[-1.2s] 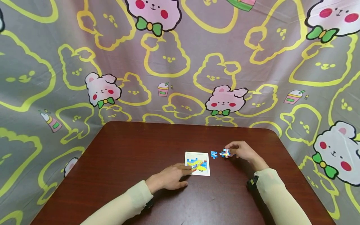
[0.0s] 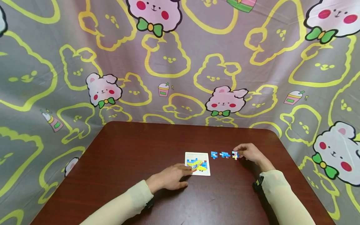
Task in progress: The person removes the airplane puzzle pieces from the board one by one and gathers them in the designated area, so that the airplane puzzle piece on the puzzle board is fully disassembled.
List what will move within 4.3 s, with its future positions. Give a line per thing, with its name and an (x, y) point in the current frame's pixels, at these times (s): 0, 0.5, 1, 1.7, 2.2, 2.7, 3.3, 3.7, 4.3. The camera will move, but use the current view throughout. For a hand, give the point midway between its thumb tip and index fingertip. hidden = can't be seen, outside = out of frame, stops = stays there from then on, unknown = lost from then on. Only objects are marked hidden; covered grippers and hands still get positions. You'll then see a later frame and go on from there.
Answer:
right hand: (236, 153) (236, 152) (231, 151) (221, 152) (214, 152) (207, 153) (198, 155) (194, 157) (192, 159)

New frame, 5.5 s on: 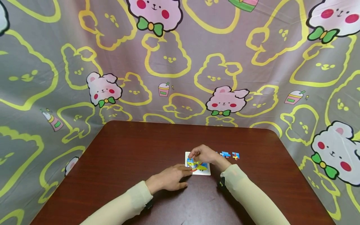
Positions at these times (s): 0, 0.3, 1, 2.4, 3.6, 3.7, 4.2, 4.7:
blue puzzle piece with yellow edge: (190, 161) (190, 161) (193, 160) (212, 160) (215, 162) stops
right hand: (191, 160) (191, 161) (193, 158) (212, 157) (216, 159) (216, 159) (212, 158) (206, 157)

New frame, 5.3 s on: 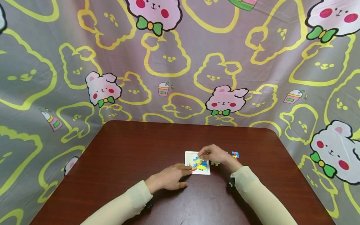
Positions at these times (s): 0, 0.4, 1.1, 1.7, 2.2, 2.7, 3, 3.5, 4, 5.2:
mostly yellow puzzle piece: (197, 162) (197, 162) (196, 161) (196, 160) (197, 160) (200, 159) (203, 158) (212, 159) (218, 160) (225, 162)
right hand: (199, 158) (198, 158) (197, 158) (197, 159) (197, 160) (201, 157) (204, 157) (212, 155) (219, 156) (227, 159)

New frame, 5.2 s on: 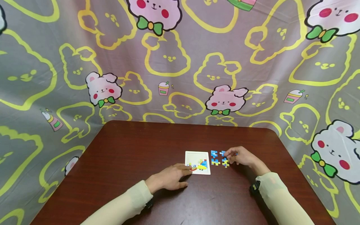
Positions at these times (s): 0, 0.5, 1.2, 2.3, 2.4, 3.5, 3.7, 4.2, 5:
right hand: (227, 158) (224, 156) (216, 158) (206, 160) stops

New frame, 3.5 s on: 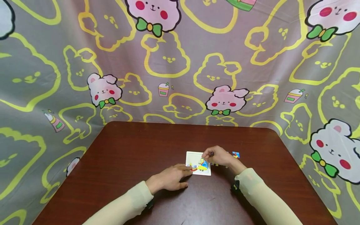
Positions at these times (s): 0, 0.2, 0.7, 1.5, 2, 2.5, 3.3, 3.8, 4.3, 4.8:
blue puzzle piece with yellow airplane tail: (204, 162) (204, 162) (203, 162) (203, 162) (206, 161) (208, 161) (213, 160) (217, 159) (223, 160) (228, 161)
left hand: (190, 178) (190, 178) (190, 178) (190, 179) (190, 178) (187, 173) (185, 168) stops
right hand: (204, 160) (204, 161) (204, 161) (204, 160) (208, 159) (209, 158) (213, 157) (218, 157) (224, 158) (230, 158)

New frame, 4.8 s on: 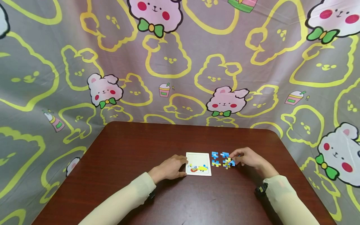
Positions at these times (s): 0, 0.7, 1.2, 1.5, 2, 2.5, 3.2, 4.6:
blue puzzle piece with yellow airplane tail: (230, 162) (236, 164) stops
right hand: (231, 159) (237, 161) (238, 162) (236, 161) (229, 157) (221, 157) (213, 158) (196, 163)

